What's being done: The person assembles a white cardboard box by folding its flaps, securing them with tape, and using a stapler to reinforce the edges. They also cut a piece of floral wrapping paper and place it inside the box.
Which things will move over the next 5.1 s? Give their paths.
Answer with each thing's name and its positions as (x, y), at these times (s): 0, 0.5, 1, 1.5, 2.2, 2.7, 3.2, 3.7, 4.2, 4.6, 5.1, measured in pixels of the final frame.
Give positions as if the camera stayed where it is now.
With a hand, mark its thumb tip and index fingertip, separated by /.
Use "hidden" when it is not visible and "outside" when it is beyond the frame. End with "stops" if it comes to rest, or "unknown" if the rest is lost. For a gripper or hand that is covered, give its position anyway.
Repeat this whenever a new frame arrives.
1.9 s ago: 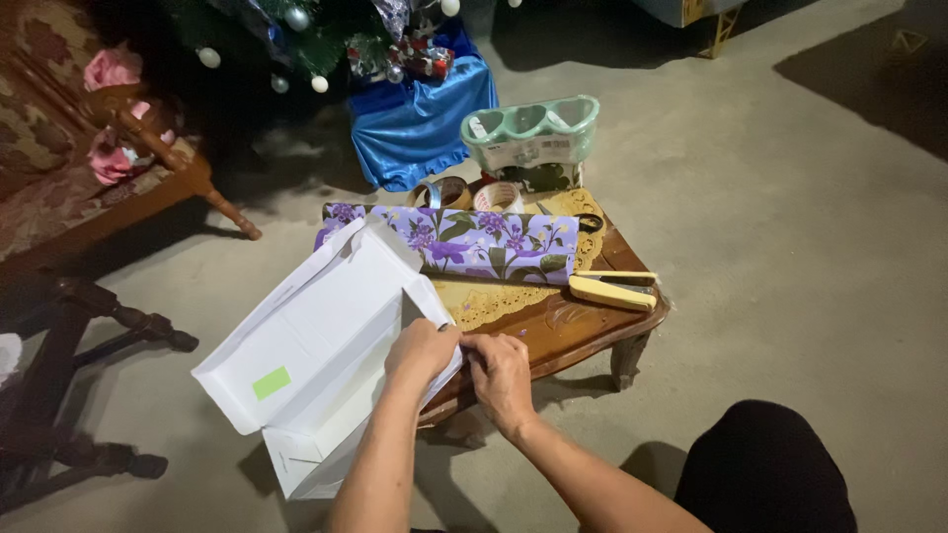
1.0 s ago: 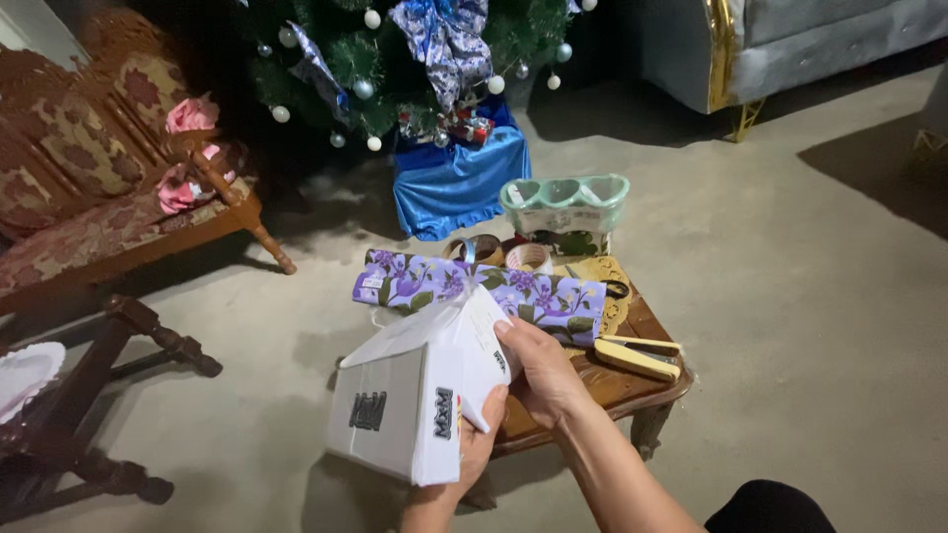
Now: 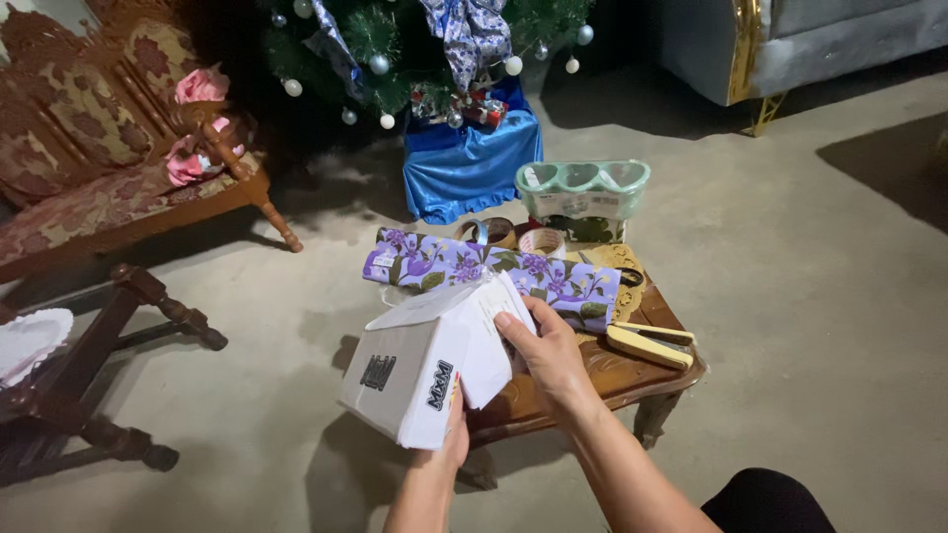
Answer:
white cardboard box: (437, 357) (409, 380) (377, 366) (385, 347) (370, 350) (375, 339) (382, 339) (390, 341) (387, 338) (393, 341) (387, 347)
left hand: (456, 367)/(442, 341) (456, 345)/(430, 313) (456, 345)/(417, 305) (460, 348)/(417, 310) (319, 330)/(342, 296) (314, 336)/(333, 295) (331, 334)/(345, 293) (341, 342)/(360, 298) (337, 343)/(355, 301) (333, 354)/(352, 316) (328, 358)/(347, 317)
right hand: (502, 319)/(500, 305) (478, 352)/(490, 298) (470, 353)/(479, 298) (510, 350)/(516, 306) (646, 360)/(636, 339) (661, 352)/(652, 324) (637, 353)/(627, 326) (622, 348)/(654, 323) (630, 340)/(675, 329) (644, 339)/(672, 307) (635, 337)/(645, 315)

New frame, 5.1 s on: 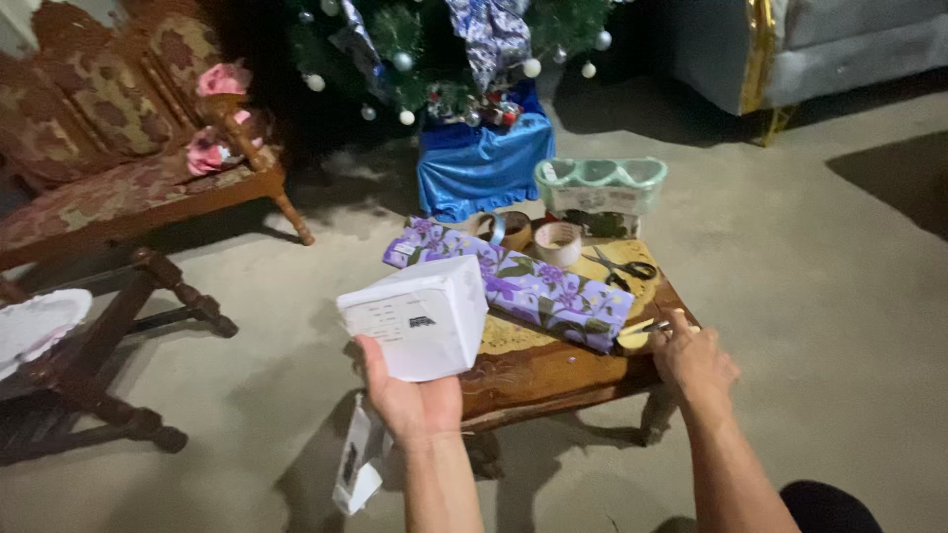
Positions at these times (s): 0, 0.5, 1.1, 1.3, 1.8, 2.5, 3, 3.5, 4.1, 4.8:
white cardboard box: (412, 332) (409, 334) (403, 333) (409, 331) (423, 339) (439, 346) (433, 352) (429, 358) (433, 369) (393, 355)
yellow stapler: (652, 335) (686, 342) (558, 378) (501, 403) (489, 378) (505, 362) (493, 360) (488, 358) (490, 361) (518, 393)
left hand: (356, 339)/(373, 302) (359, 345)/(370, 305) (350, 344)/(366, 300) (357, 343)/(372, 302) (384, 343)/(407, 308) (441, 358)/(455, 342) (483, 365)/(467, 341) (486, 361)/(465, 341) (494, 367)/(472, 347) (390, 335)/(385, 303)
right hand: (651, 333)/(661, 312) (653, 339)/(680, 322) (530, 415)/(545, 357) (493, 425)/(488, 378) (498, 392)/(482, 378) (513, 367)/(496, 376) (502, 370)/(489, 380) (511, 359)/(489, 376) (515, 366)/(496, 391) (544, 363)/(515, 415)

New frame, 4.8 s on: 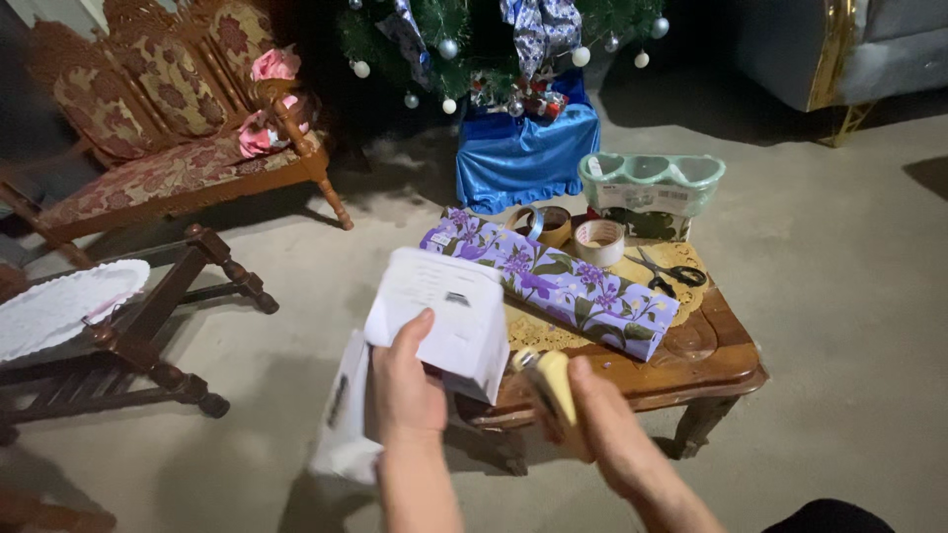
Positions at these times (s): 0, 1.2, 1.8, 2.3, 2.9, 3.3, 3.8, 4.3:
white cardboard box: (427, 338) (476, 359) (474, 366) (472, 369) (464, 372) (460, 368) (466, 364) (500, 327)
yellow stapler: (551, 388) (605, 377) (629, 376) (602, 391) (572, 401) (569, 410) (592, 409) (678, 363)
left hand: (425, 317)/(422, 286) (526, 381)/(501, 338) (546, 376)/(510, 334) (533, 365)/(505, 327) (549, 374)/(526, 335) (541, 376)/(518, 333) (532, 363)/(514, 327) (572, 388)/(542, 365)
right hand: (579, 360)/(544, 410) (571, 393)/(584, 376) (597, 392)/(608, 359) (592, 390)/(602, 360) (581, 415)/(568, 351) (582, 435)/(555, 349) (597, 453)/(564, 357) (649, 376)/(674, 347)

